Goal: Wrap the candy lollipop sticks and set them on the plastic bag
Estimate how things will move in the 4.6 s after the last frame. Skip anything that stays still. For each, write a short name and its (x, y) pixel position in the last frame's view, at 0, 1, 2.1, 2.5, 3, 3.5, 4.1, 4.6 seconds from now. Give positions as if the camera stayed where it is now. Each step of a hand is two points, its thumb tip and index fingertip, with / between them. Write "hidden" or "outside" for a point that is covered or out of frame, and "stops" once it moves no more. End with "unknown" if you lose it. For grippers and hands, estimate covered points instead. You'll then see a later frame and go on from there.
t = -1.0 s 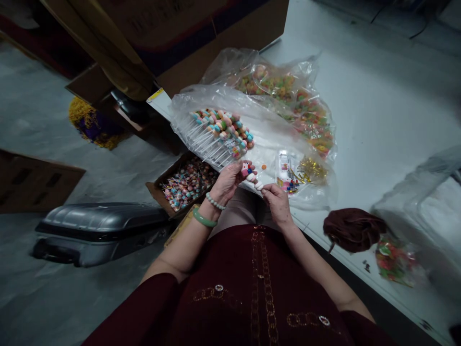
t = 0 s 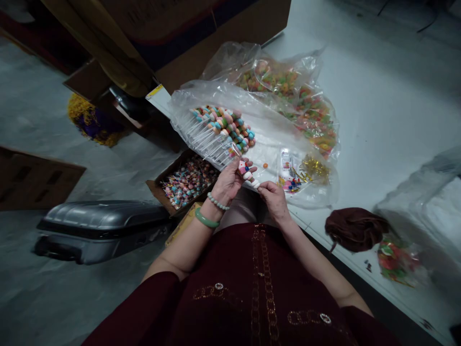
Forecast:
clear printed candy wrapper: (241, 163) (249, 164) (240, 168) (240, 168) (248, 171) (245, 168) (240, 172) (240, 171)
left hand: (240, 155)/(247, 160) (253, 163)/(252, 165) (246, 163)/(246, 168) (250, 167)/(250, 171) (257, 170)/(257, 176) (248, 164)/(251, 167) (243, 159)/(242, 164) (250, 164)/(247, 166)

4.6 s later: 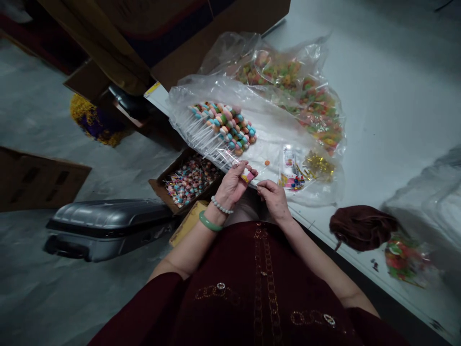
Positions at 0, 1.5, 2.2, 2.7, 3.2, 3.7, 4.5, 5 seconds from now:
pastel candy lollipop stick: (244, 173) (248, 174) (278, 179) (260, 172) (274, 169) (275, 174) (270, 171) (259, 199)
clear printed candy wrapper: (240, 169) (246, 172) (279, 178) (261, 170) (276, 167) (277, 172) (275, 169) hidden
gold twist tie: hidden hidden hidden hidden (273, 180) (265, 184) (245, 177) (247, 196)
right hand: (255, 187)/(254, 188) (255, 186)/(254, 190) (270, 181)/(271, 183) (305, 175)/(301, 175) (282, 181)/(278, 180) (263, 188)/(266, 179) (250, 179)/(248, 188) (246, 196)/(245, 200)

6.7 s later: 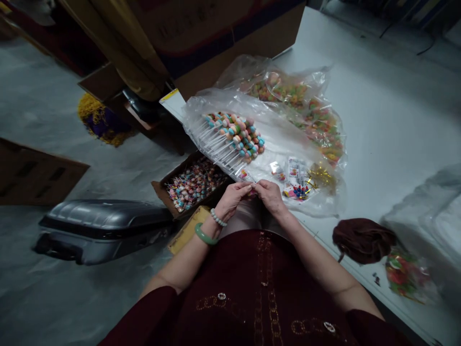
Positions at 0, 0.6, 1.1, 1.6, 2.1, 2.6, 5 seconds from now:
clear printed candy wrapper: (249, 182) (203, 173) (209, 175) (256, 196) (276, 211) (251, 198) (234, 198)
pastel candy lollipop stick: hidden (229, 129) (238, 144) (271, 174) (296, 188) (268, 207) hidden
left hand: (255, 187)/(256, 186) (213, 174)/(212, 178) (218, 180)/(215, 180) (262, 194)/(258, 196) (278, 204)/(271, 203) (249, 191)/(251, 193) (238, 191)/(238, 195)
right hand: (252, 184)/(255, 194) (216, 135)/(221, 138) (230, 168)/(235, 172) (261, 200)/(265, 207) (288, 212)/(289, 219) (283, 233)/(279, 234) unknown

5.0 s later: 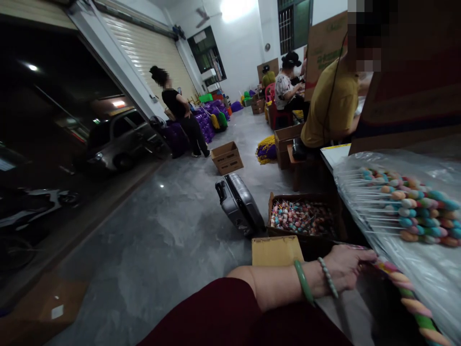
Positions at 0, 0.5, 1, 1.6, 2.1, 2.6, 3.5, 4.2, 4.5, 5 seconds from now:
clear printed candy wrapper: (366, 254) (414, 281) (410, 269) (394, 262) (398, 262) (407, 254) (409, 256) (404, 254) (407, 256) (398, 263)
pastel candy lollipop stick: hidden outside (452, 324) (424, 307) (417, 297) (412, 288) (423, 287) (421, 289) (422, 291) (413, 291)
left hand: (379, 252)/(374, 256) (411, 267)/(416, 271) (420, 269)/(415, 268) (418, 273)/(409, 273) (417, 269)/(404, 273) (428, 276)/(419, 284) (429, 250)/(429, 261) (422, 255)/(427, 273) (426, 258)/(433, 280) (421, 269)/(423, 283)

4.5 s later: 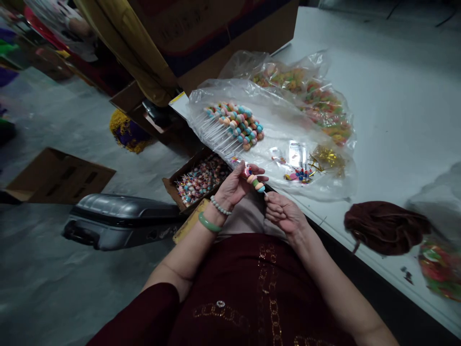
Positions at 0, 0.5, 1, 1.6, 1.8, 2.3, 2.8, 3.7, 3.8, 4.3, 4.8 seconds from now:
clear printed candy wrapper: (241, 165) (243, 172) (245, 168) (246, 168) (246, 168) (249, 170) (254, 171) (256, 172) (257, 172) (258, 173) (260, 176)
pastel candy lollipop stick: (254, 181) (254, 183) (255, 181) (255, 182) (258, 182) (255, 187) (260, 184) (262, 185) (264, 186) stops
left hand: (246, 159)/(255, 170) (251, 166)/(256, 173) (247, 164)/(252, 171) (251, 169)/(250, 171) (248, 165)/(249, 171) (252, 170)/(253, 176) (257, 173)/(259, 176) (260, 174)/(263, 178) (261, 175)/(264, 178) (262, 175)/(264, 183) (267, 179)/(269, 186)
right hand: (266, 197)/(266, 199) (266, 197)/(265, 200) (267, 199)/(264, 204) (266, 197)/(265, 200) (267, 196)/(267, 198) (261, 202)/(261, 203) (267, 196)/(260, 186) (267, 197)/(260, 186) (269, 195)/(264, 185) (269, 193)/(265, 186) (269, 191)/(268, 193)

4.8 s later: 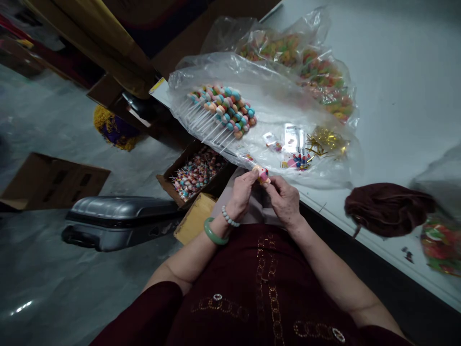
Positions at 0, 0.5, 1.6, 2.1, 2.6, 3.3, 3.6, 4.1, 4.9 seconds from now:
clear printed candy wrapper: (254, 166) (257, 166) (252, 163) (248, 162) (243, 165) (253, 160) (247, 168) stops
pastel candy lollipop stick: (262, 176) (265, 174) (260, 173) (257, 174) (252, 176) (256, 168) (252, 175) (252, 172) (251, 169)
left hand: (260, 170)/(264, 176) (266, 173)/(267, 175) (263, 165)/(264, 172) (257, 163)/(258, 170) (243, 156)/(249, 162) (268, 173)/(266, 174) (251, 160)/(253, 163) (256, 163)/(255, 169) (266, 181)/(263, 186)

